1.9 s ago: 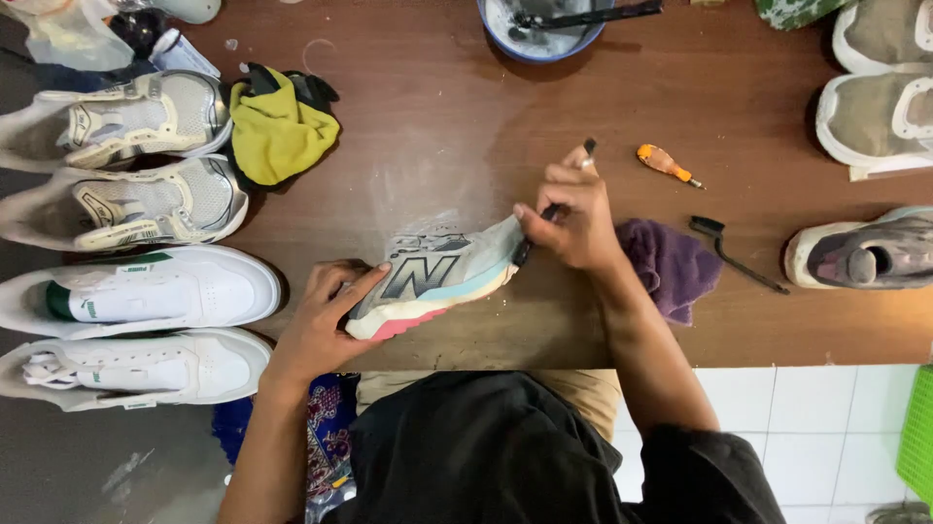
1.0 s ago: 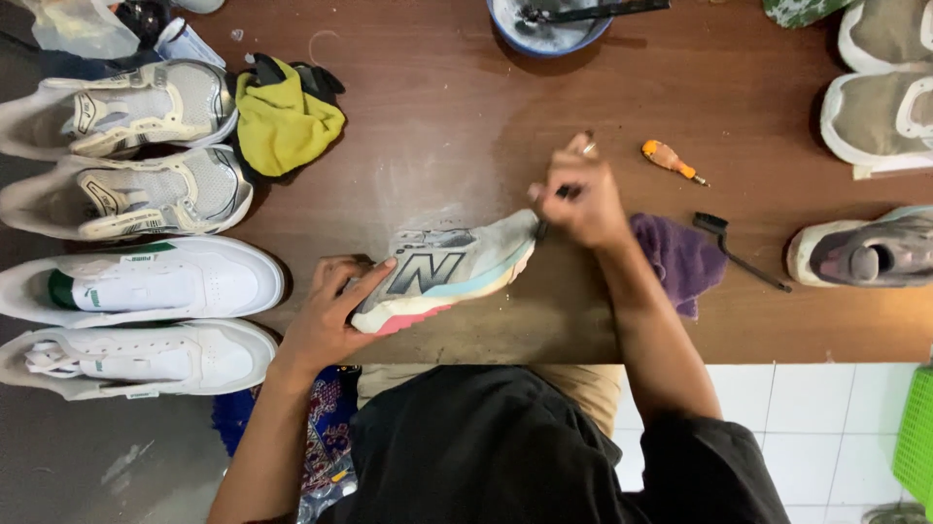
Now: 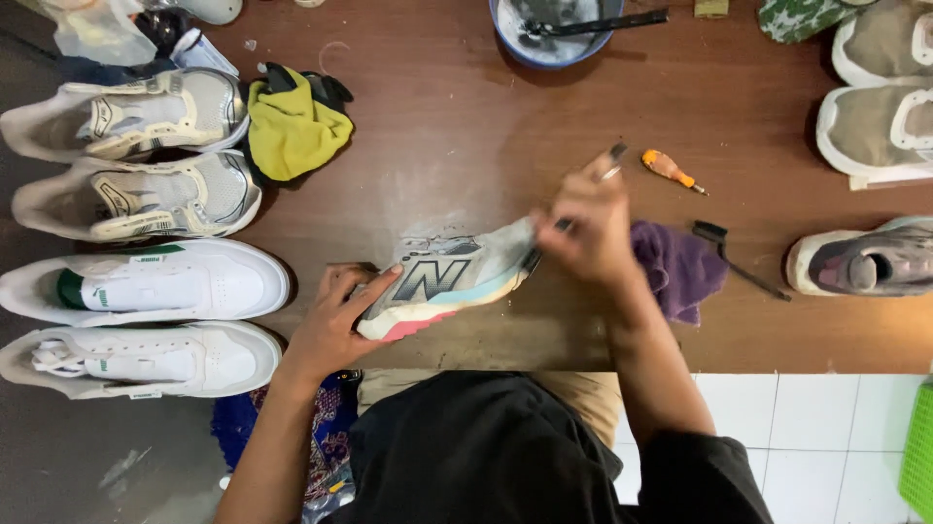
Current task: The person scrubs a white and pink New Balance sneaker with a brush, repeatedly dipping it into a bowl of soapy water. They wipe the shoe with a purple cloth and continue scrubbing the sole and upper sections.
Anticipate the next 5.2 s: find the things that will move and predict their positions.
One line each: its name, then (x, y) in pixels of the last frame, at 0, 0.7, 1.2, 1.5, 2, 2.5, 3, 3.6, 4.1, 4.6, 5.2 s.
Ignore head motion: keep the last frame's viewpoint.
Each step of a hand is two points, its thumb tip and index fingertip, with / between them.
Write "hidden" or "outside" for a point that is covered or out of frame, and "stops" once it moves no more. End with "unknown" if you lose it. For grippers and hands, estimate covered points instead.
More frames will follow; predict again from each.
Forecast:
white and pink New Balance sneaker: (445, 281) (455, 280) (477, 294) (487, 299) (493, 307) (492, 311) (498, 309) (500, 312) (497, 312) (497, 314) (486, 316)
black scrubbing brush: (570, 213) (582, 232) (578, 246) (584, 241) (572, 275) (582, 292) (598, 283) (599, 281) (596, 285) (570, 301) (573, 306)
left hand: (405, 330)/(398, 272) (415, 342)/(408, 279) (462, 368)/(428, 301) (486, 384)/(455, 325) (504, 389)/(467, 344) (509, 393)/(469, 351) (511, 393)/(476, 352) (511, 396)/(470, 343) (508, 401)/(468, 345) (515, 390)/(471, 347) (505, 403)/(455, 348)
right hand: (525, 215)/(559, 230) (529, 247)/(564, 256) (529, 251)/(559, 263) (536, 249)/(573, 268) (532, 272)/(556, 296) (545, 283)/(562, 313) (566, 275)/(582, 306) (561, 277)/(587, 312) (566, 271)/(578, 309) (538, 299)/(548, 321) (540, 297)/(571, 335)

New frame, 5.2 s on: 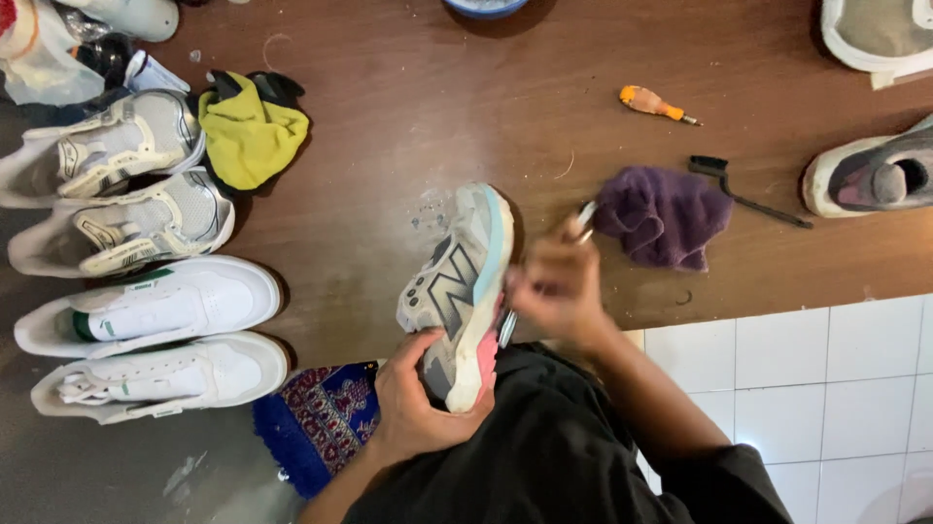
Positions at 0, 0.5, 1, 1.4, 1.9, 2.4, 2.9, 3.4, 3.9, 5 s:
white and pink New Balance sneaker: (461, 295) (447, 292) (440, 296) (441, 310) (443, 321) (441, 322) (453, 321) (459, 323) (458, 321) (467, 307)
black scrubbing brush: (547, 274) (553, 246) (535, 216) (522, 196) (508, 173) (503, 229) (540, 243) (550, 234) (567, 230) (533, 283)
left hand: (493, 381)/(429, 333) (481, 374)/(416, 328) (477, 379)/(404, 316) (467, 396)/(403, 327) (454, 414)/(408, 351) (462, 414)/(423, 347) (481, 405)/(435, 344) (487, 407)/(442, 351) (485, 410)/(438, 347) (500, 397)/(464, 332)
right hand: (510, 268)/(549, 305) (520, 238)/(547, 273) outside outside (482, 194)/(491, 201) (453, 249)/(491, 259) (514, 253)/(512, 279) (509, 237)/(543, 267) (525, 223)/(555, 252) (495, 290)/(528, 318)

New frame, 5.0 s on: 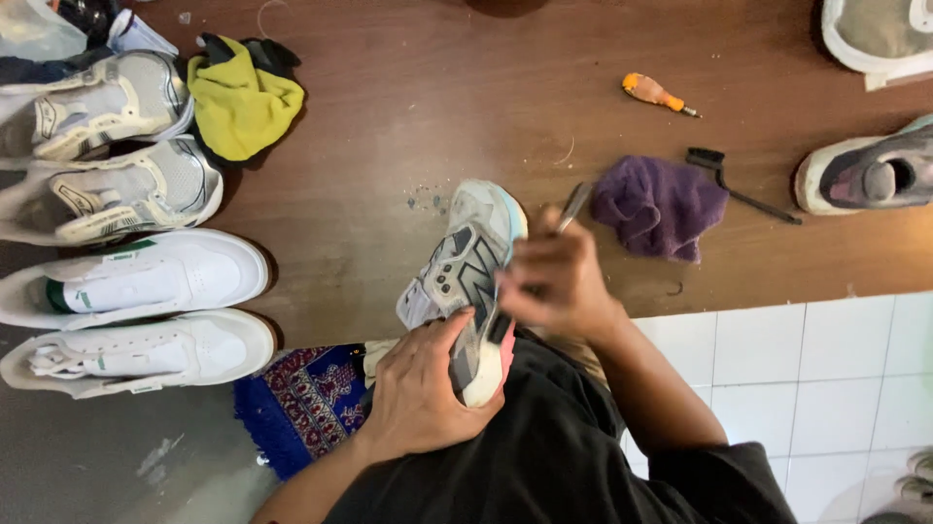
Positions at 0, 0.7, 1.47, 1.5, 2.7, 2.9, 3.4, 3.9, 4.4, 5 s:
black scrubbing brush: (538, 263) (515, 304) (551, 276) (535, 300) (496, 321) (544, 253) (546, 280) (530, 306) (564, 246) (555, 258)
left hand: (497, 379)/(465, 312) (502, 371)/(458, 310) (500, 386)/(464, 314) (499, 386)/(464, 314) (483, 381)/(432, 303) stops
right hand: (500, 270)/(531, 299) (465, 315)/(518, 329) (499, 303)/(518, 321) (489, 323)/(506, 336) (453, 326)/(497, 350) (499, 254)/(522, 279) (515, 273)/(515, 310) (495, 309)/(512, 338) (537, 240)/(554, 266) (515, 259)/(544, 292)

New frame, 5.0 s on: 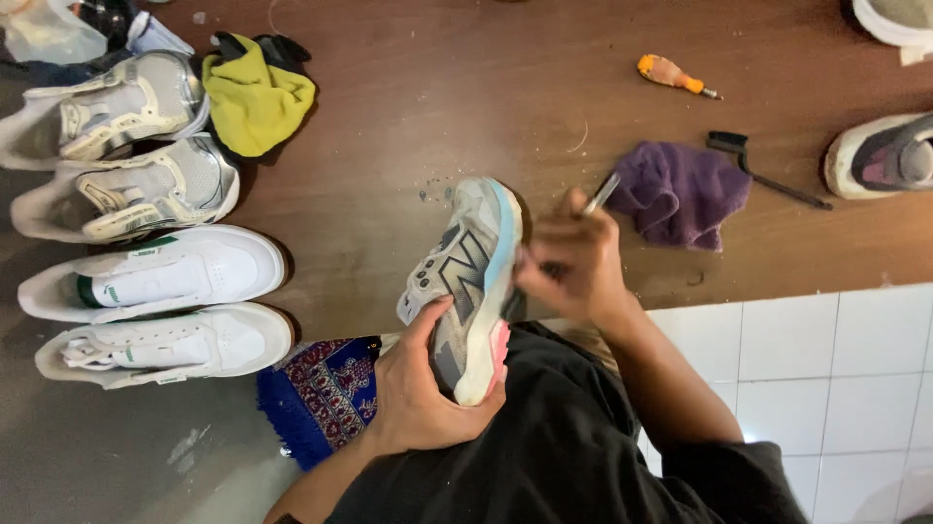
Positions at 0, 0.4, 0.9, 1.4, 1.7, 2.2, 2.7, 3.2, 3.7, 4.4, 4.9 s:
white and pink New Balance sneaker: (466, 287) (467, 281) (465, 290) (466, 291) (461, 293) (455, 290) (456, 289) (455, 289) (468, 274) (495, 180) (480, 167)
black scrubbing brush: (561, 245) (520, 331) (534, 273) (563, 239) (558, 241) (525, 262) (561, 230) (543, 239) (536, 252) (566, 132) (639, 76)
left hand: (501, 371)/(439, 301) (484, 376)/(446, 299) (509, 367)/(444, 299) (501, 377)/(434, 302) (500, 377)/(431, 306) (494, 375)/(423, 298) (491, 375)/(419, 293) (488, 374)/(424, 291) (509, 350)/(439, 260) (525, 269)/(468, 150) (515, 251)/(436, 143)
right hand: (519, 247)/(551, 280) (472, 357)/(516, 365) (487, 303)/(508, 317) (531, 238)/(529, 257) (528, 231)/(516, 247) (488, 262)/(516, 290) (537, 231)/(564, 256) (507, 237)/(514, 261) (503, 243)/(537, 275) (512, 135)/(529, 159) (600, 51)/(622, 95)

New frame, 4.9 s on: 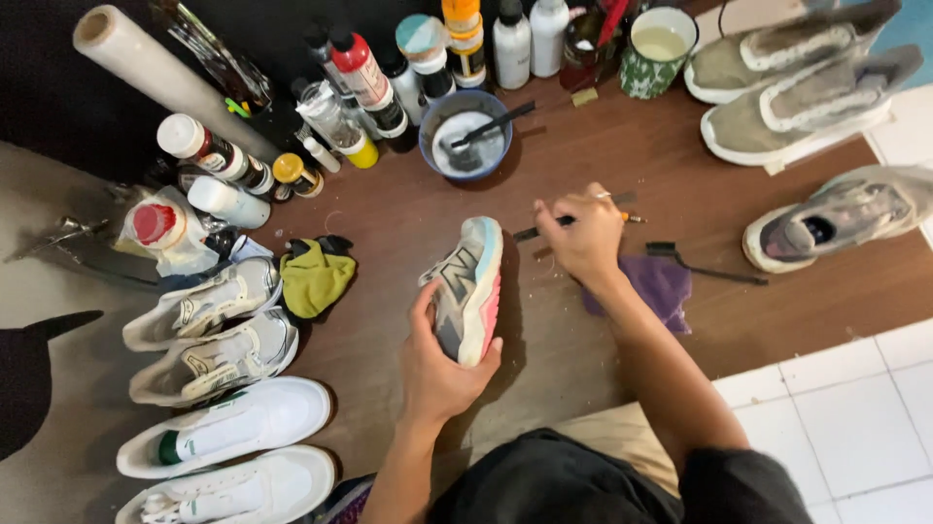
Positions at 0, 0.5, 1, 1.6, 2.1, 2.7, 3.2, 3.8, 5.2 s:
white and pink New Balance sneaker: (466, 288) (465, 280) (463, 277) (504, 242) (509, 232) (508, 234) (501, 247) (462, 210) (478, 211)
black scrubbing brush: (569, 218) (490, 145) (536, 147) (554, 250) (581, 172) (513, 129) (455, 176) (516, 212) (529, 250)
blue bowl of soapy water: (465, 135) (465, 135) (465, 135) (465, 135) (465, 135) (465, 135) (405, 178) (384, 183) (384, 183)
left hand: (502, 344)/(436, 278) (458, 350)/(426, 307) (438, 316)/(425, 330) (487, 273)/(480, 287) (490, 261)/(482, 280) (488, 260)/(484, 270) (487, 263)/(481, 274) (459, 237)/(458, 252) (468, 244)/(468, 263)
right hand: (538, 208)/(562, 231) (500, 149)/(486, 137) (495, 147)/(527, 160) (513, 256)/(541, 272) (543, 169)/(569, 177) (514, 136)/(530, 122) (447, 185)/(466, 167) (499, 229)/(515, 218) (498, 251)/(517, 271)

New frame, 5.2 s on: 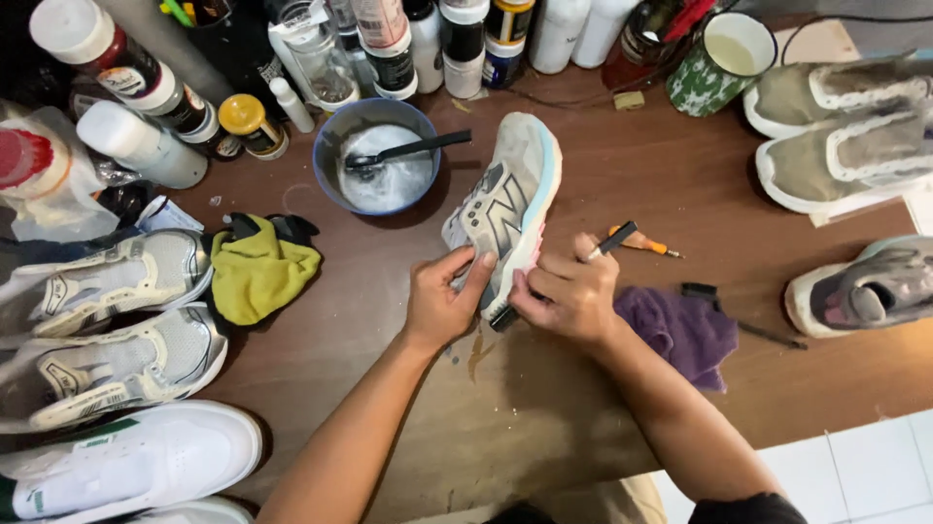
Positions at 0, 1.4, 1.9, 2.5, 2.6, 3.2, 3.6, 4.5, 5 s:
black scrubbing brush: (563, 277) (566, 261) (564, 265) (560, 297) (588, 269) (602, 230) (598, 249) (623, 223) (563, 295)
right hand: (522, 271)/(542, 300) (525, 250)/(544, 283) (519, 259)/(537, 283) (512, 299)/(535, 326) (545, 262)/(570, 292) (560, 217)/(575, 250) (565, 238)/(580, 269) (587, 207)/(599, 241) (561, 227)/(575, 257)

